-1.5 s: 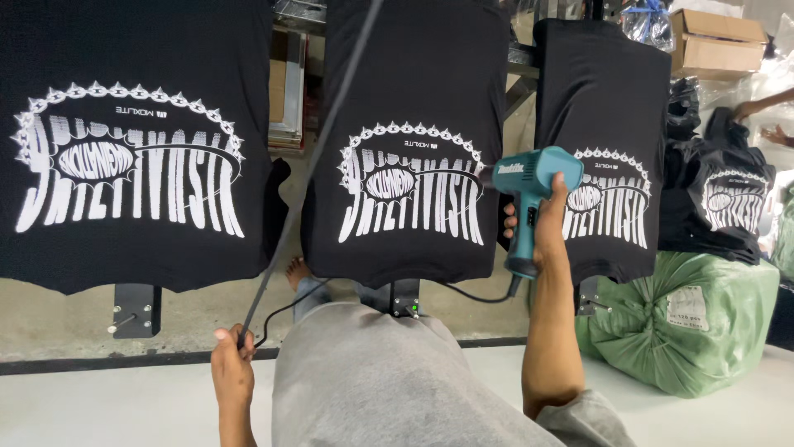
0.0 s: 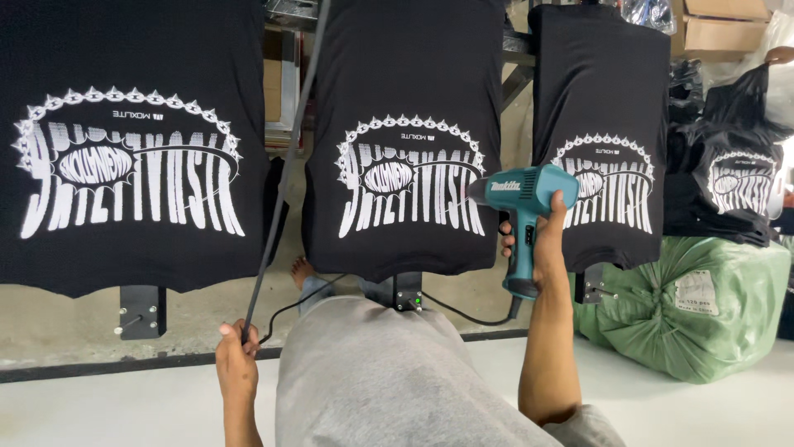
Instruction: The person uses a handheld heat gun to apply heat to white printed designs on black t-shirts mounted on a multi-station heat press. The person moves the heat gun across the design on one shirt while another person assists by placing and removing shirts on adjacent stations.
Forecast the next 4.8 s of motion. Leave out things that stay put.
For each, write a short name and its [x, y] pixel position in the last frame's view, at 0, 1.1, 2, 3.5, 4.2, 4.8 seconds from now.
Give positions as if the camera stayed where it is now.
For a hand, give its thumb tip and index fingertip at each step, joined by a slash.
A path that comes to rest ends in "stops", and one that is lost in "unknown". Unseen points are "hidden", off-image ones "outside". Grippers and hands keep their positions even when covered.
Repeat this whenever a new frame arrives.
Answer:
teal Makita heat gun: [524, 207] [525, 161] [526, 188] [520, 234] [524, 256] [527, 257]
black power cord: [268, 248] [267, 243] [266, 253] [261, 266] [255, 265] [253, 265]
left hand: [220, 334]/[257, 353] [218, 336]/[255, 357] [218, 342]/[257, 360] [212, 351]/[248, 370] [208, 348]/[243, 368] [207, 348]/[242, 366]
right hand: [563, 200]/[504, 212] [565, 152]/[507, 174] [556, 181]/[506, 195] [547, 229]/[504, 249] [560, 254]/[506, 261] [557, 255]/[509, 268]

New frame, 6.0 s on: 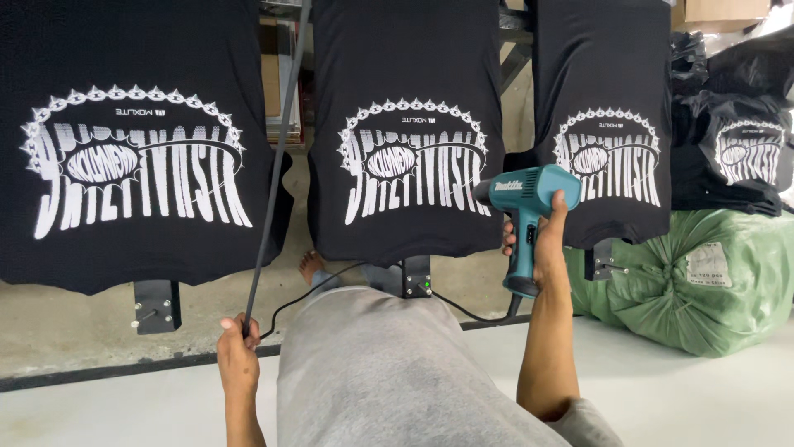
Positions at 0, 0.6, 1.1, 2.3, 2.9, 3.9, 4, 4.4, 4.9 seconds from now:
teal Makita heat gun: [526, 206] [529, 179] [524, 146] [519, 147] [515, 151] [537, 147] [531, 148] [524, 146] [523, 146]
black power cord: [263, 243] [268, 238] [266, 239] [279, 244] [274, 248] [275, 232] stops
left hand: [222, 328]/[259, 350] [224, 328]/[260, 350] [221, 331]/[261, 351] [229, 337]/[267, 355] [228, 340]/[268, 355] [233, 323]/[267, 344] stops
right hand: [565, 199]/[506, 215] [562, 171]/[512, 191] [557, 135]/[505, 154] [557, 137]/[499, 155] [541, 141]/[499, 162] [578, 143]/[518, 157] [558, 141]/[509, 159] [553, 135]/[500, 154] [550, 137]/[501, 157]

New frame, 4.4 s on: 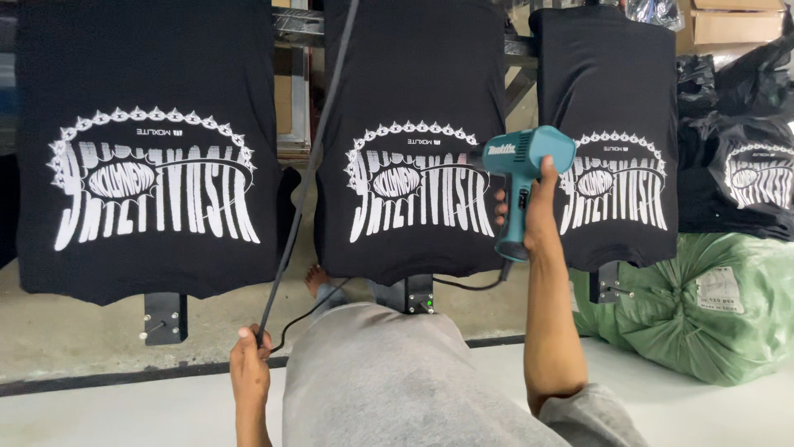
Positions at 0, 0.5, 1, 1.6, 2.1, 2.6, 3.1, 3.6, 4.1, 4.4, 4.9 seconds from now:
teal Makita heat gun: [524, 173] [523, 172] [520, 181] [524, 204] [520, 217] [518, 224] [520, 239] [521, 245] [523, 250] [535, 252] [531, 216]
black power cord: [283, 250] [282, 253] [285, 258] [282, 263] [280, 266] [279, 268] [279, 267] [279, 267] [276, 268] [275, 266] [282, 261]
left hand: [240, 336]/[270, 359] [242, 340]/[273, 361] [240, 348]/[274, 369] [238, 352]/[273, 369] stops
right hand: [552, 164]/[501, 179] [549, 166]/[502, 182] [550, 178]/[501, 190] [545, 201]/[504, 215] [544, 212]/[501, 226] [545, 222]/[501, 233] [546, 233]/[500, 246] [547, 240]/[501, 258] [548, 244]/[505, 266] [560, 250]/[518, 266] [563, 210]/[514, 220]

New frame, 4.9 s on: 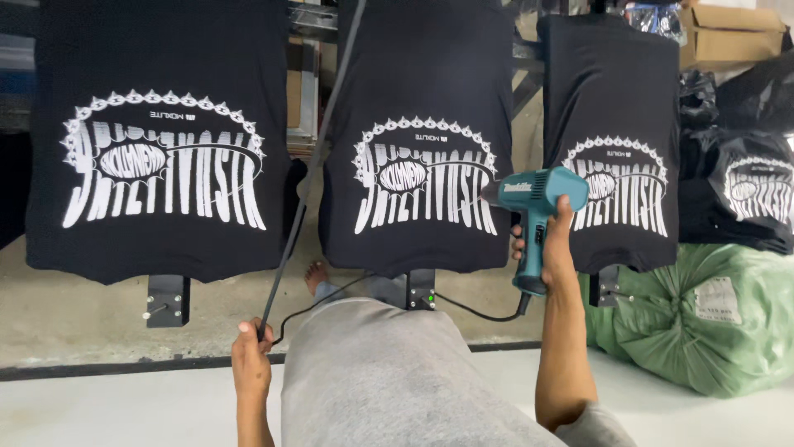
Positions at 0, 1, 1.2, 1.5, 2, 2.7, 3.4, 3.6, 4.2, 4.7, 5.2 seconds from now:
teal Makita heat gun: [536, 209] [517, 158] [516, 159] [509, 165] [509, 174] [505, 178] [504, 185] [504, 190] [503, 199] [502, 208] [502, 217]
left hand: [239, 333]/[272, 351] [240, 347]/[271, 368] [241, 346]/[272, 364] [238, 345]/[266, 368] stops
right hand: [568, 203]/[519, 214] [547, 149]/[500, 170] [539, 151]/[501, 181] [541, 154]/[494, 178] [540, 166]/[495, 186] [533, 170]/[489, 188] [526, 177]/[486, 204] [529, 181]/[484, 199] [523, 191]/[484, 213] [525, 200]/[487, 226] [527, 208]/[487, 237]

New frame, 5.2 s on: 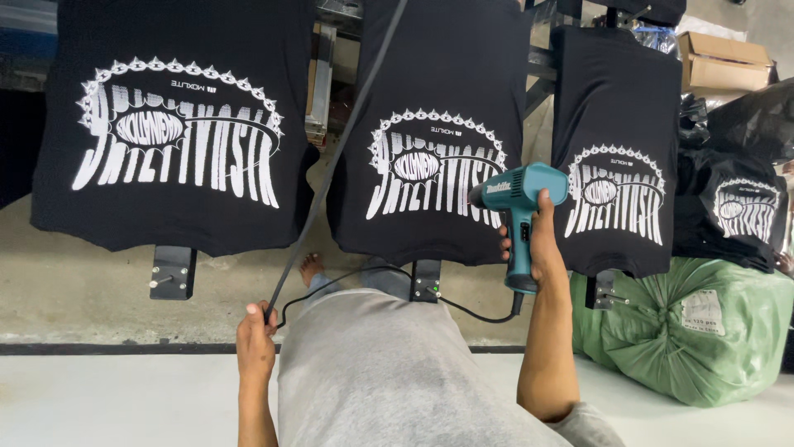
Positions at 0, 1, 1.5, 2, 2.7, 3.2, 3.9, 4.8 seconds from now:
teal Makita heat gun: [521, 205] [521, 220] [520, 217] [523, 205] [525, 157] [520, 155] [523, 170] [524, 187]
black power cord: [301, 236] [303, 233] [301, 232] [300, 229] [298, 220] [297, 221] [298, 222] [297, 211]
right hand: [547, 197]/[503, 224] [544, 213]/[502, 236] [545, 210]/[503, 234] [552, 196]/[510, 219] [545, 149]/[506, 179] [536, 145]/[500, 176] [545, 161]/[502, 192] [539, 175]/[507, 187]

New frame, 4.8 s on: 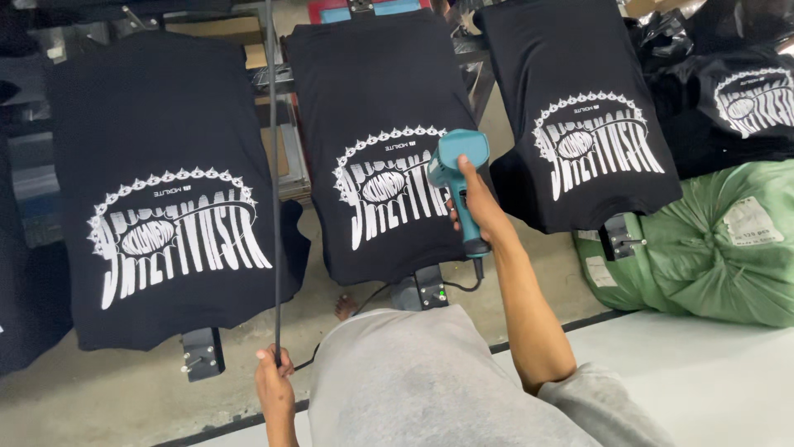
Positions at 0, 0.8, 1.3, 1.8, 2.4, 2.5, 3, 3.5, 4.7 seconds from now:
teal Makita heat gun: [458, 176] [460, 193] [463, 201] [468, 209] [464, 200] [463, 196] [459, 178] [455, 150] [452, 221]
black power cord: [278, 267] [284, 275] [281, 274] [283, 274] [283, 273] [282, 273] [282, 272] [280, 268] [250, 277]
left hand: [258, 358]/[289, 376] [260, 360]/[292, 374] [257, 359]/[290, 374] [257, 356]/[290, 372] [257, 359]/[291, 373] [256, 360]/[292, 373] [256, 360]/[290, 375] [255, 358]/[289, 372] [224, 366]/[257, 374]
right hand: [461, 162]/[448, 181] [475, 177]/[449, 209] [476, 186]/[455, 221] [482, 196]/[460, 232] [475, 186]/[458, 228] [480, 182]/[457, 218] [475, 162]/[449, 198] [468, 135]/[446, 173] [469, 209]/[442, 239]

